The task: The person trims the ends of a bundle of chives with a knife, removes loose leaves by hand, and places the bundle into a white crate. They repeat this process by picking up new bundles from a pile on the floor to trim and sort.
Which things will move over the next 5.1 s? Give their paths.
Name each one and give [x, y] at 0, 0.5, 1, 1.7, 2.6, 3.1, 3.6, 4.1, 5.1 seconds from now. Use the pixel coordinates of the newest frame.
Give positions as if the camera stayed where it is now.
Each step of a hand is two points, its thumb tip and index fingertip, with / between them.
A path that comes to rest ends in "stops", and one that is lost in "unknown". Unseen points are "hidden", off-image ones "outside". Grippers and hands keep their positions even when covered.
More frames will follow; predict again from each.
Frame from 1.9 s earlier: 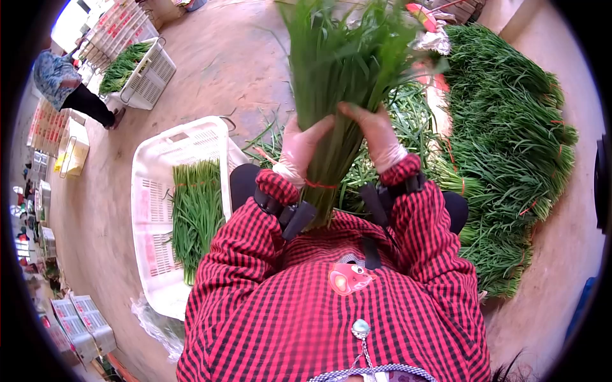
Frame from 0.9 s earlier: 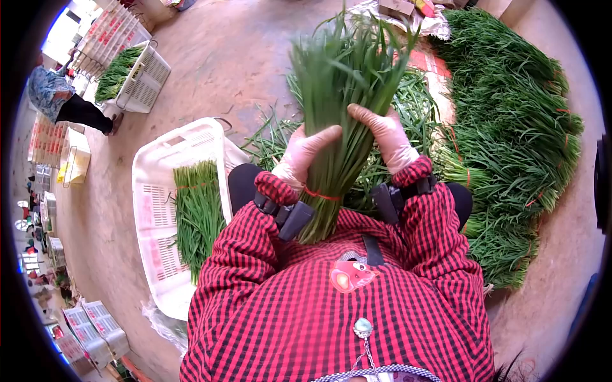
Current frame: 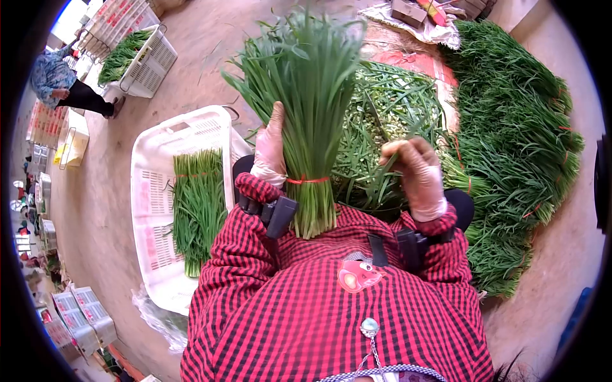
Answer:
chive bundle with red tie: [306, 119] [325, 126] [313, 114] [317, 140] [313, 149] [255, 202] [252, 195] stops
left hand: [281, 104]/[294, 107] [293, 110]/[305, 112] [279, 80]/[294, 84] [287, 136]/[346, 142] [251, 172]/[229, 135] [217, 219]/[205, 201] [217, 215]/[206, 195] [217, 215]/[206, 195] [216, 221]/[208, 196]
right hand: [405, 147]/[392, 137] [390, 110]/[388, 108] [370, 143]/[360, 135] [354, 173]/[324, 176] [356, 141]/[344, 138] [350, 137]/[338, 143] [325, 167]/[325, 179] [283, 231]/[300, 239] [280, 214]/[285, 206]

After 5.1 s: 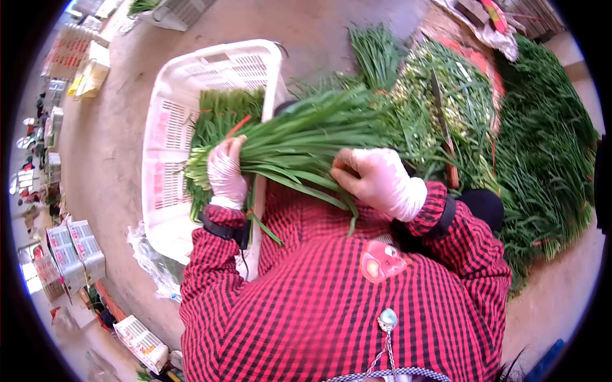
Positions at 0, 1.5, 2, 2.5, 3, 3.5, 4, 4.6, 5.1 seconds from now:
chive bundle with red tie: [292, 141] [303, 96] [340, 102] [341, 102] [328, 90] [377, 93] [356, 105] [305, 62] [296, 59]
left hand: [244, 166]/[243, 136] [266, 82]/[312, 85] [300, 77]/[347, 80] [324, 98]/[362, 110] [298, 88]/[349, 79] [302, 116]/[312, 115] [341, 81]/[369, 86] [320, 68]/[320, 61] [319, 74]/[313, 66]
right hand: [335, 173]/[342, 165] [358, 156]/[350, 157] [368, 145]/[344, 128] [352, 173]/[371, 120] [373, 155]/[368, 125] [390, 134]/[379, 119] [371, 144]/[359, 130] [368, 156]/[373, 152] [364, 156]/[371, 153]

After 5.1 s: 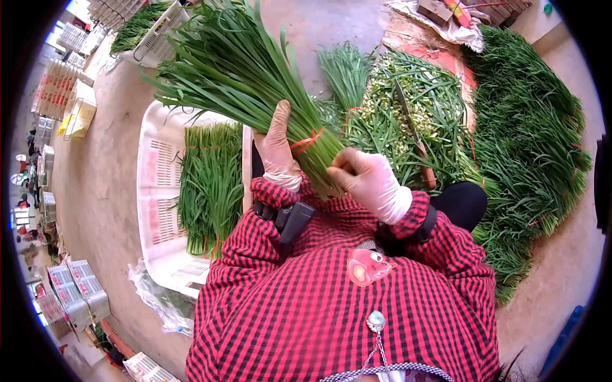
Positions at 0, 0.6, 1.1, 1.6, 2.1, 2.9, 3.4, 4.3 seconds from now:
chive bundle with red tie: [263, 94] [243, 113] [239, 119] [224, 114] [220, 118] [225, 123] [217, 133] [270, 144]
left hand: [284, 104]/[279, 98] [222, 109]/[241, 98] [216, 118]/[239, 104] [230, 114]/[255, 111] [236, 118]/[253, 112] [222, 124]/[248, 110] [199, 138]/[222, 114] [230, 184]/[220, 146]
right hand: [334, 171]/[340, 168] [390, 221]/[391, 220] [340, 175]/[337, 165] [338, 160]/[339, 161] [336, 165]/[338, 149] [346, 181]/[349, 175] [342, 171]/[339, 148] [343, 121]/[333, 110]

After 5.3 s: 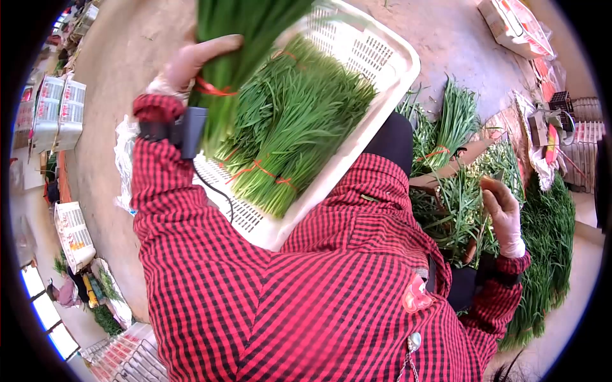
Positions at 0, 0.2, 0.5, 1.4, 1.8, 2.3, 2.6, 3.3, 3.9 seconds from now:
chive bundle with red tie: [234, 48] [261, 68] [268, 114] [274, 98] [272, 124] stops
left hand: [241, 46]/[243, 32] [239, 107]/[228, 82] [260, 133]/[240, 128] [281, 114]/[269, 104] [275, 129]/[261, 118] [302, 158]/[287, 133] [279, 146]/[272, 134] [272, 158]/[263, 160] [260, 157]/[260, 159]
right hand: [485, 194]/[484, 181] [496, 209]/[496, 200] [493, 214]/[492, 209] [498, 228]/[496, 224] [503, 276]/[500, 275] [483, 301]/[478, 301] [473, 306]/[468, 308] [464, 303]/[461, 303] [463, 302]/[461, 301]

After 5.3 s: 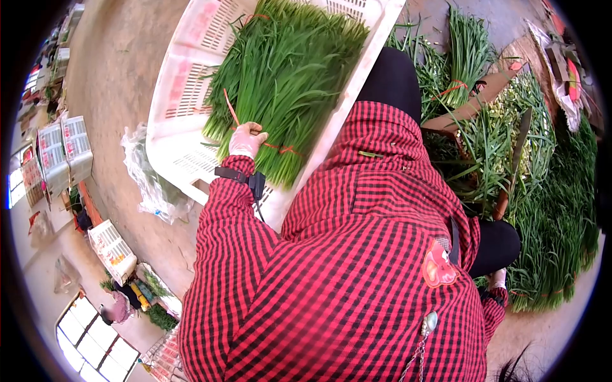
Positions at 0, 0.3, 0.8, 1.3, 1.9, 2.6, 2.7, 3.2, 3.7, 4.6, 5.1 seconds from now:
left hand: [264, 135]/[258, 130] [265, 132]/[259, 130] [252, 132]/[253, 133] [244, 128]/[246, 128] [262, 130]/[256, 128] [240, 133]/[242, 134] [250, 133]/[248, 136] [259, 137]/[252, 138] [254, 137]/[252, 142] [259, 137]/[256, 142] [247, 126]/[248, 129]

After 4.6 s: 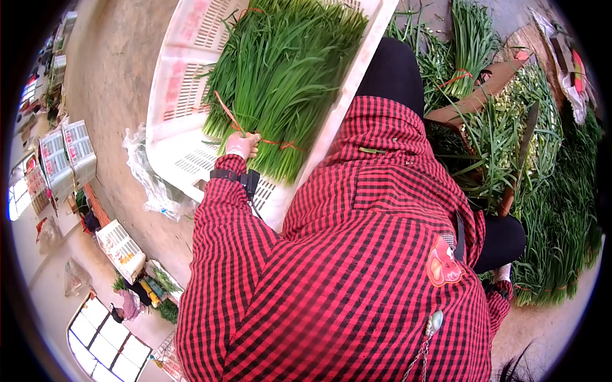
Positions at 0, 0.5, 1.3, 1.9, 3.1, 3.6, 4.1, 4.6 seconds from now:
chive bundle with red tie: hidden hidden [465, 285] [465, 285] [531, 290] [560, 148] [461, 86] [447, 84]
knife with wooden handle: [521, 157] [521, 157] [521, 157] [521, 157] [521, 157] [518, 167] [544, 180] [523, 178]
left hand: [259, 134]/[256, 139] [246, 123]/[247, 126] [426, 72]/[432, 55] [458, 108]/[460, 99] [583, 198]/[570, 182] unknown

